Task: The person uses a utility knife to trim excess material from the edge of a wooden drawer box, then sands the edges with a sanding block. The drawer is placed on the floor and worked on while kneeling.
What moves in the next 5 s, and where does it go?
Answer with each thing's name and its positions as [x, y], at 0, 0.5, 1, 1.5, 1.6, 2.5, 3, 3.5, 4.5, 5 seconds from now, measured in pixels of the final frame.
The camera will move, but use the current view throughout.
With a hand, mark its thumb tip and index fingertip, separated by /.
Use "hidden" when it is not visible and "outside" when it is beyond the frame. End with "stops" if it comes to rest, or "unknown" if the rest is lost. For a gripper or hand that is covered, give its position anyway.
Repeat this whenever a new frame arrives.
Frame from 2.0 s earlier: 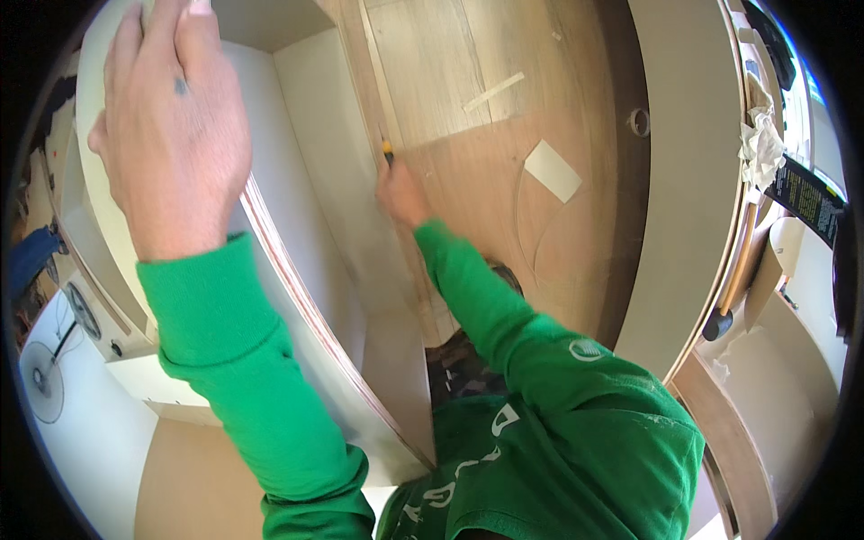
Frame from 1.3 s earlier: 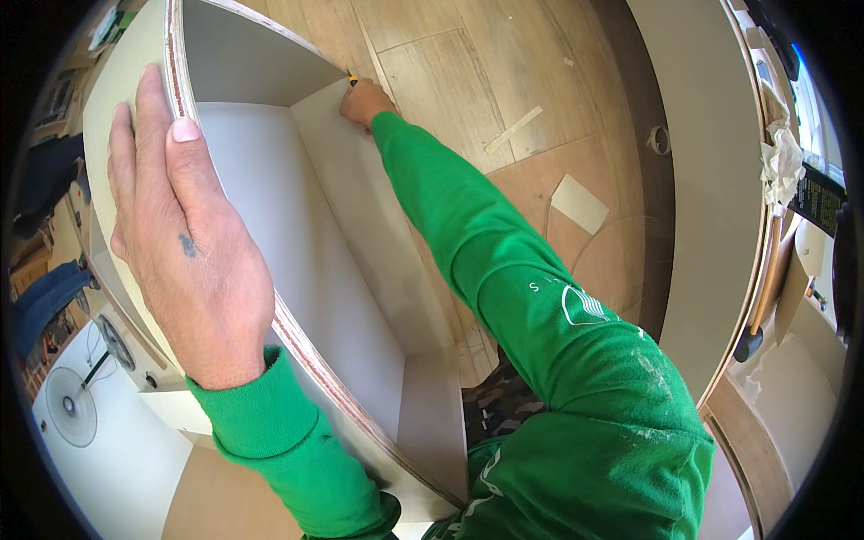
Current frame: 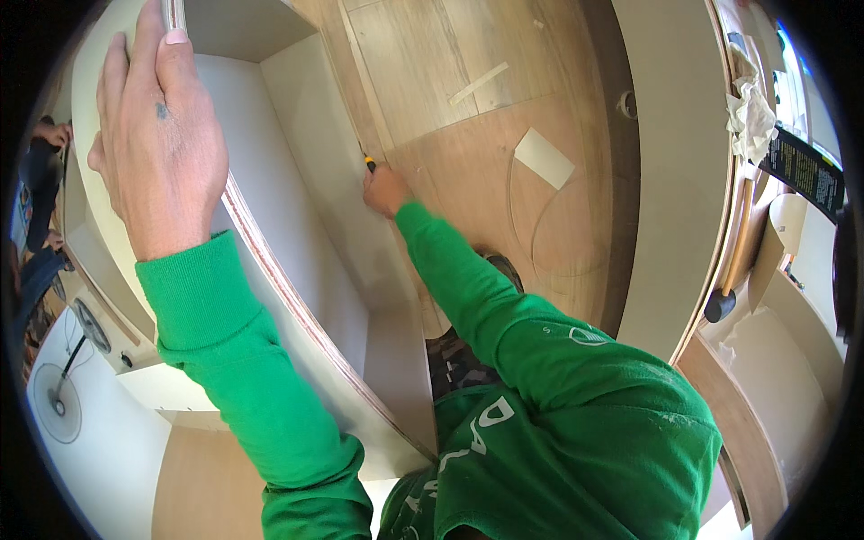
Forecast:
yellow and black utility knife: [370, 163] [374, 174] [401, 239] [327, 37] [326, 36] [341, 68] [352, 114] [330, 58] [335, 58] [323, 44]
white laminated wooden drawer box: [290, 223] [284, 209] [277, 193] [269, 174] [268, 172] [266, 174] [276, 194] [272, 182] [266, 171] [260, 167]
right hand: [366, 176]/[378, 181] [370, 188]/[382, 190] [397, 249]/[409, 253] [324, 48]/[337, 51] [322, 45]/[336, 51] [337, 90]/[347, 91] [348, 129]/[365, 127] [326, 73]/[341, 73] [330, 69]/[342, 72] [319, 56]/[333, 56]

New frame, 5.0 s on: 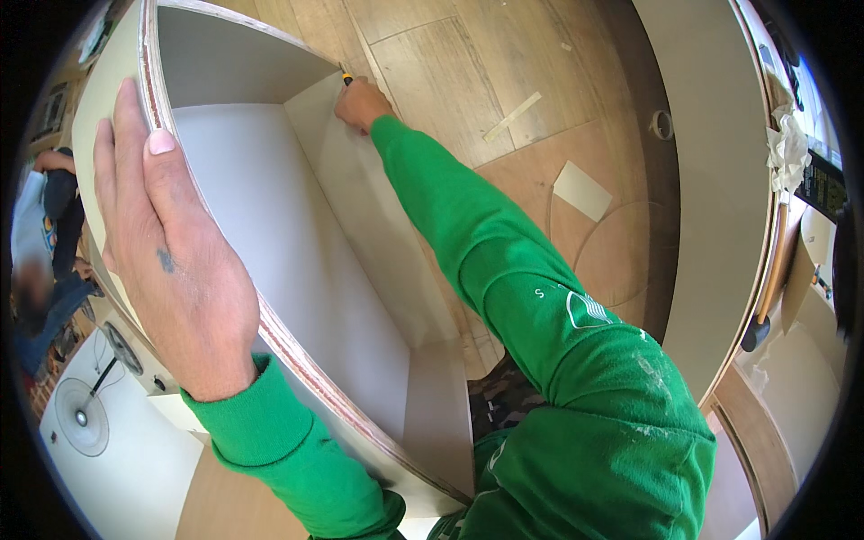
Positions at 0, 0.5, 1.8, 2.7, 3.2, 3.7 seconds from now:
yellow and black utility knife: [347, 80] [347, 81] [392, 176] [362, 101] [364, 100] [400, 99]
white laminated wooden drawer box: [300, 256] [300, 257] [330, 303] [313, 277] [308, 268] [310, 293]
left hand: [156, 131]/[128, 86] [151, 133]/[126, 87] [169, 125]/[143, 65] [164, 126]/[139, 76] stops
right hand: [344, 92]/[359, 91] [346, 110]/[355, 102] [390, 195]/[401, 192] [360, 115]/[372, 122] [357, 127]/[374, 114] [393, 115]/[408, 116]

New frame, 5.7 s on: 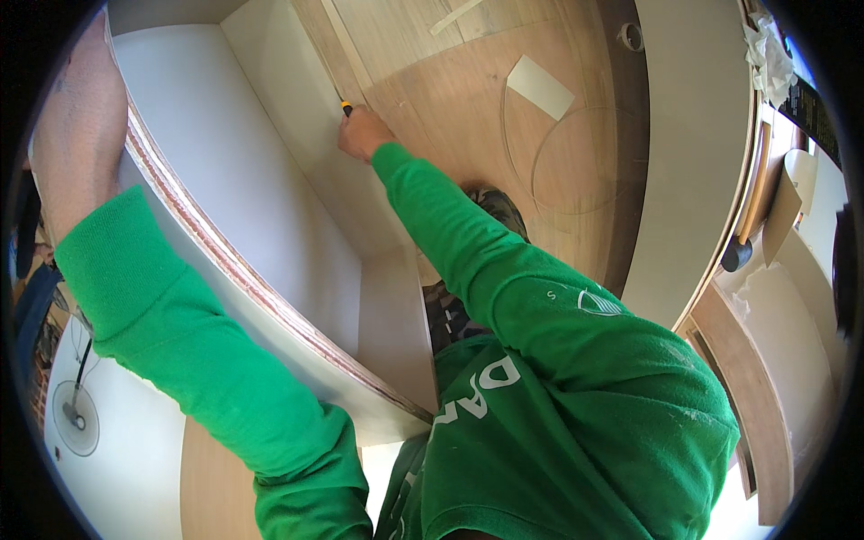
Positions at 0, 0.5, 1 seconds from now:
yellow and black utility knife: [346, 107] [362, 138] [356, 128]
right hand: [344, 122]/[358, 122] [360, 155]/[373, 154] [355, 143]/[366, 142]

